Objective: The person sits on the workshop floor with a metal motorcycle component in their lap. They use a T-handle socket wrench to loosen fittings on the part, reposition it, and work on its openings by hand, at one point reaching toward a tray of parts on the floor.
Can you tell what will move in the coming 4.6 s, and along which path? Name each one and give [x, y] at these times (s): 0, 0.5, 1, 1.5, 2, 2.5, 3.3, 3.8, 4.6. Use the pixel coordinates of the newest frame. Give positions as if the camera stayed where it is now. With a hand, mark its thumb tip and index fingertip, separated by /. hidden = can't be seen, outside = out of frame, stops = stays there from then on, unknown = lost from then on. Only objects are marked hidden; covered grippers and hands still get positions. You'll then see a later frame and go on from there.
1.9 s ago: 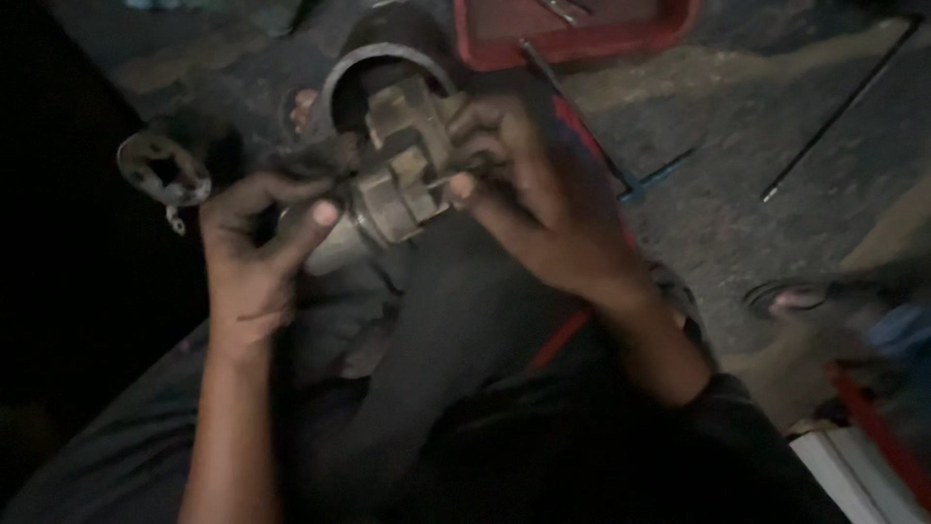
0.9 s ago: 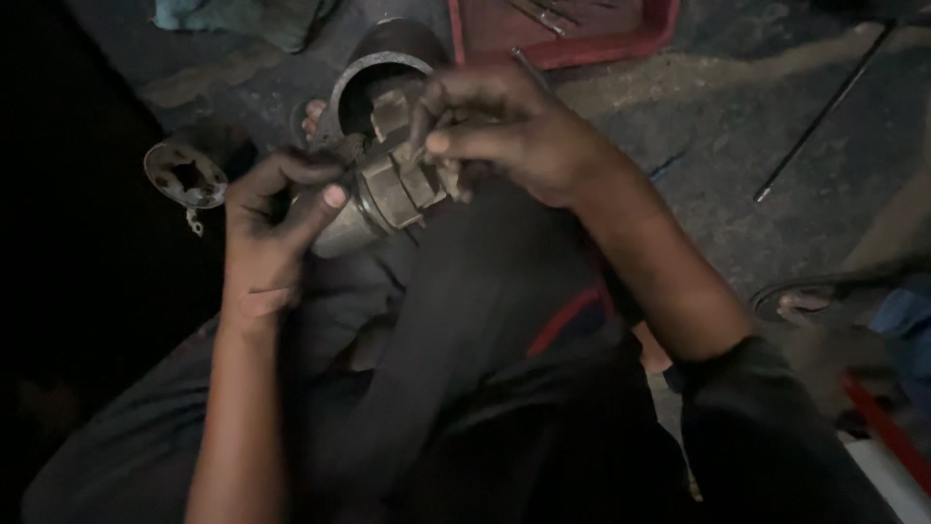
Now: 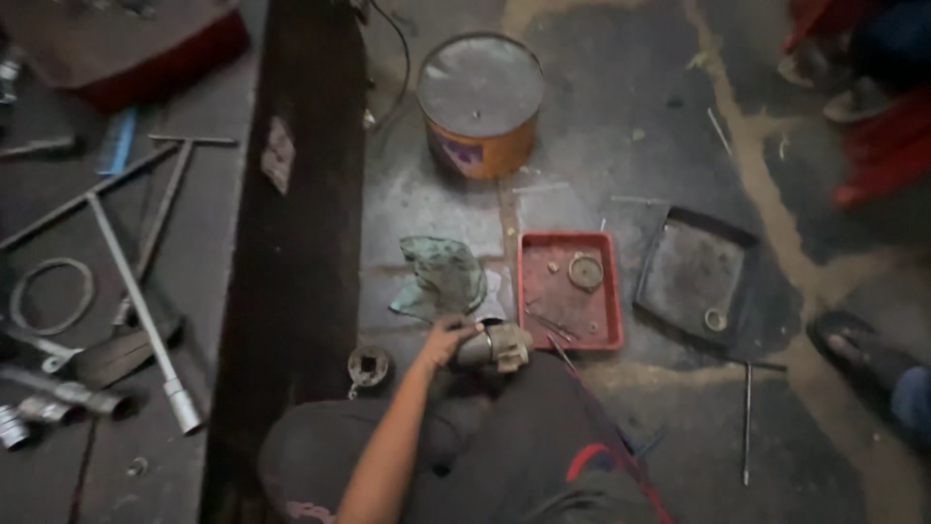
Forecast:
metal starter motor assembly: [492, 349] [494, 341] [493, 342] [499, 350] [486, 365] [482, 361] [470, 364] [481, 368] [493, 373]
left hand: [486, 325]/[480, 329] [494, 311]/[489, 315] [495, 309]/[489, 309] [493, 325]/[484, 328] [469, 351]/[463, 352] [467, 346]/[462, 347] [453, 347]/[448, 354] [457, 359]/[452, 365] [470, 382]/[460, 384]

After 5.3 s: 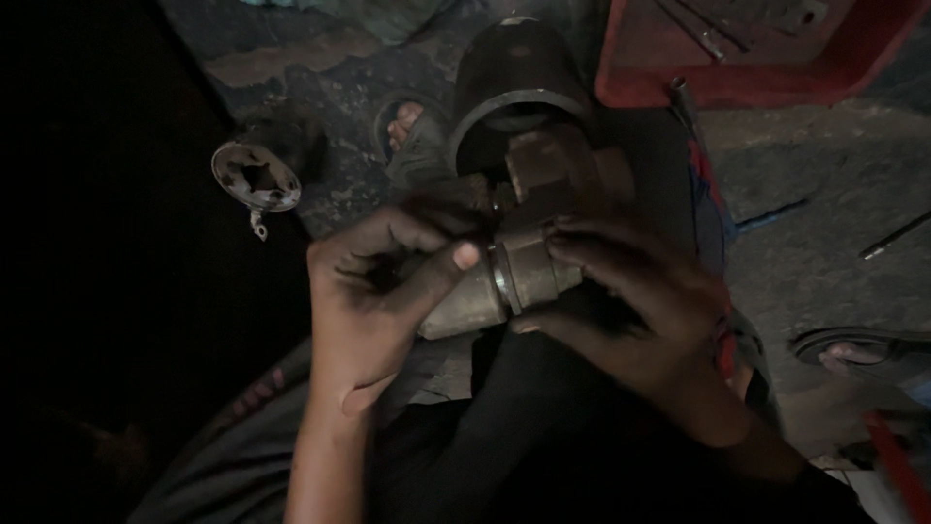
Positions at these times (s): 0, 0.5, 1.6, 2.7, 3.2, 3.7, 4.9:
metal starter motor assembly: [512, 245] [513, 241] [524, 228] [514, 240] [509, 237] [522, 240] [527, 220]
left hand: [469, 250]/[451, 259] [470, 236]/[452, 244] [527, 305]/[547, 175] [509, 312]/[546, 223] [492, 320]/[549, 202] [493, 328]/[539, 218] [532, 281]/[564, 138]
right hand: [522, 318]/[559, 238] [530, 307]/[565, 232] [547, 248]/[591, 184] [528, 270]/[556, 176] [509, 272]/[542, 180] [560, 226]/[557, 187] [560, 187]/[560, 166]

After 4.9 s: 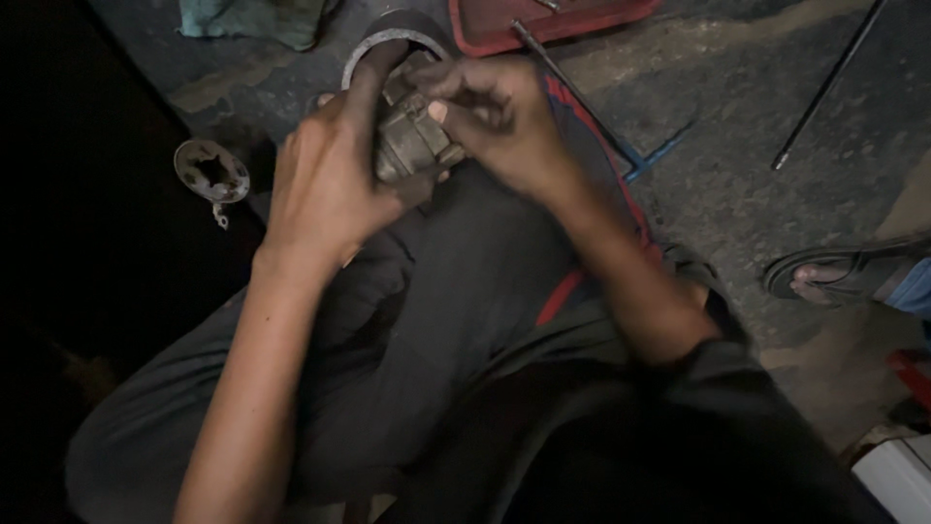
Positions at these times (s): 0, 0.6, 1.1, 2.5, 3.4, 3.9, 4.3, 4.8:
metal starter motor assembly: [409, 134] [430, 126] [438, 119] [432, 120] [435, 101] [443, 97] [440, 76] [435, 82]
plain steel T-handle socket wrench: [831, 79] [831, 79] [831, 79] [822, 65] outside outside outside outside
left hand: [427, 187]/[395, 41] [433, 172]/[394, 19] [443, 162]/[395, 8] [416, 174]/[415, 55] [442, 139]/outside [452, 132]/[439, 12] [443, 100]/[433, 8] [427, 108]/outside
right hand: [435, 109]/[432, 93] [428, 71]/[450, 66] [441, 67]/[461, 44] [804, 53]/[826, 47] outside outside outside outside

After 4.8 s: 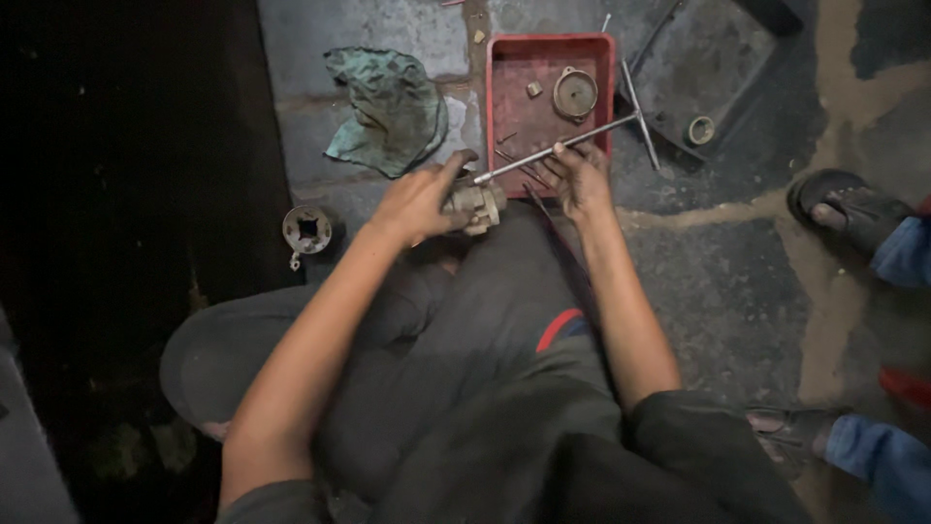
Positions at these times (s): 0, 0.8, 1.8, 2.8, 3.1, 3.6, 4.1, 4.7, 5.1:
plain steel T-handle socket wrench: [567, 144] [561, 154] [554, 144] [568, 144] [635, 164] [677, 253] [669, 244] stops
blue T-handle socket wrench: [553, 227] [553, 227] [553, 227] [553, 227] [553, 227] [553, 227] [568, 250] [590, 243] [654, 224]
left hand: [463, 221]/[466, 152] [460, 222]/[467, 153] [469, 224]/[468, 154] [464, 226]/[466, 152] [456, 229]/[463, 158] [445, 234]/[452, 160] [443, 235]/[452, 179] [452, 218]/[459, 178] [459, 233]/[461, 176]
right hand: [555, 142]/[556, 139] [545, 137]/[553, 139] [556, 129]/[541, 131] [562, 128]/[557, 134] [634, 148]/[623, 158] [682, 226]/[672, 228] [618, 268]/[629, 272] [646, 266]/[673, 267] [716, 250]/[732, 260]

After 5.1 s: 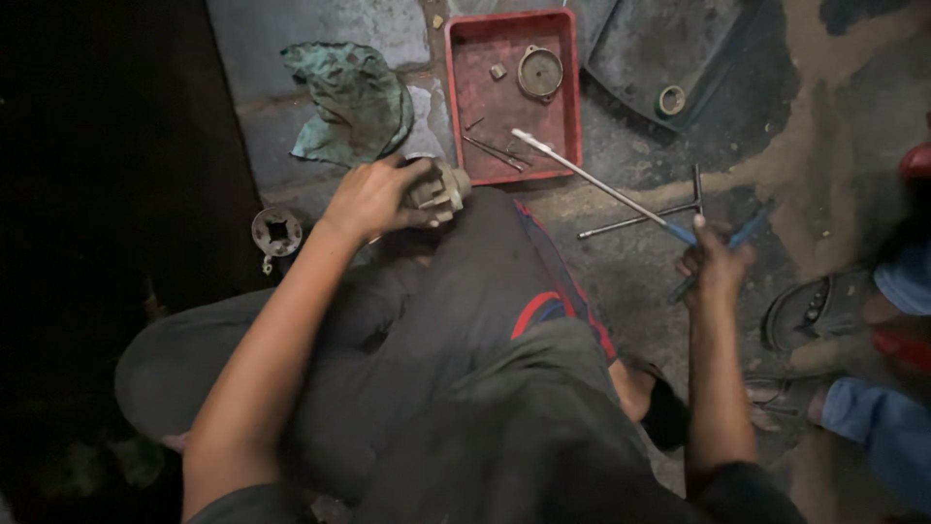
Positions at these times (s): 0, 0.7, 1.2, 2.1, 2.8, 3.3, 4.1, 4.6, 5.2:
blue T-handle socket wrench: [618, 195] [573, 147] [569, 127] [566, 126] [559, 126] [548, 135] [551, 120] [545, 138] [544, 141]
left hand: [430, 222]/[429, 164] [419, 226]/[429, 146] [420, 227]/[428, 135] [419, 228]/[429, 134] [421, 226]/[431, 133] [422, 227]/[432, 137] [422, 228]/[437, 144] stops
right hand: [695, 220]/[712, 229] [653, 128]/[671, 140] [644, 105]/[663, 113] [636, 100]/[659, 101] [628, 90]/[653, 94] [650, 92]/[645, 67] [684, 75]/[646, 78] [645, 110]/[646, 113] [653, 101]/[649, 110]

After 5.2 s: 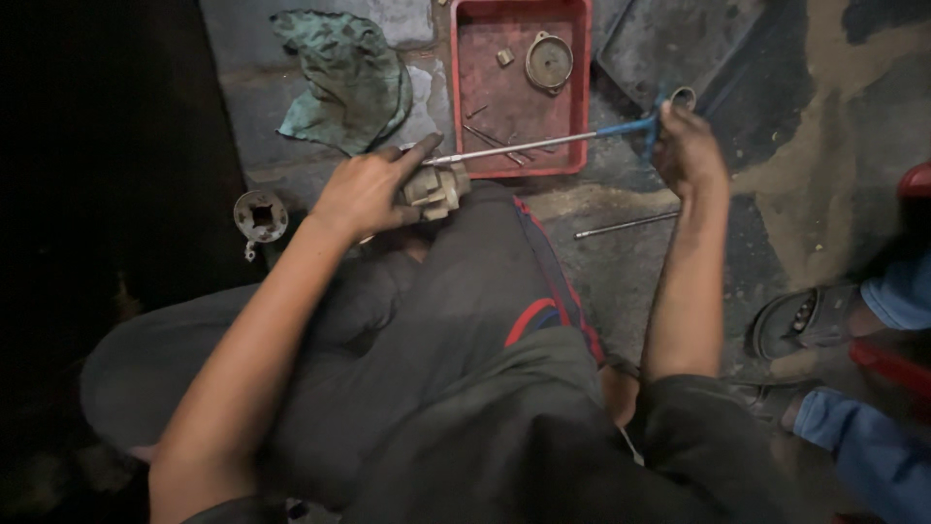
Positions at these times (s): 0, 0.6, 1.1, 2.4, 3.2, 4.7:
metal starter motor assembly: [432, 189] [433, 188] [431, 189] [437, 191] [434, 194] [434, 166]
blue T-handle socket wrench: [548, 143] [553, 131] [551, 118] [542, 119] [536, 123] [521, 96]
left hand: [418, 219]/[433, 133] [421, 220]/[432, 135] [416, 220]/[430, 134] [421, 221]/[445, 156] [419, 223]/[437, 172] [414, 185]/[428, 130]
right hand: [660, 100]/[655, 109] [679, 118]/[674, 78] [613, 88]/[591, 67] [525, 111]/[519, 99] [520, 117]/[520, 118] [500, 92]/[484, 84]

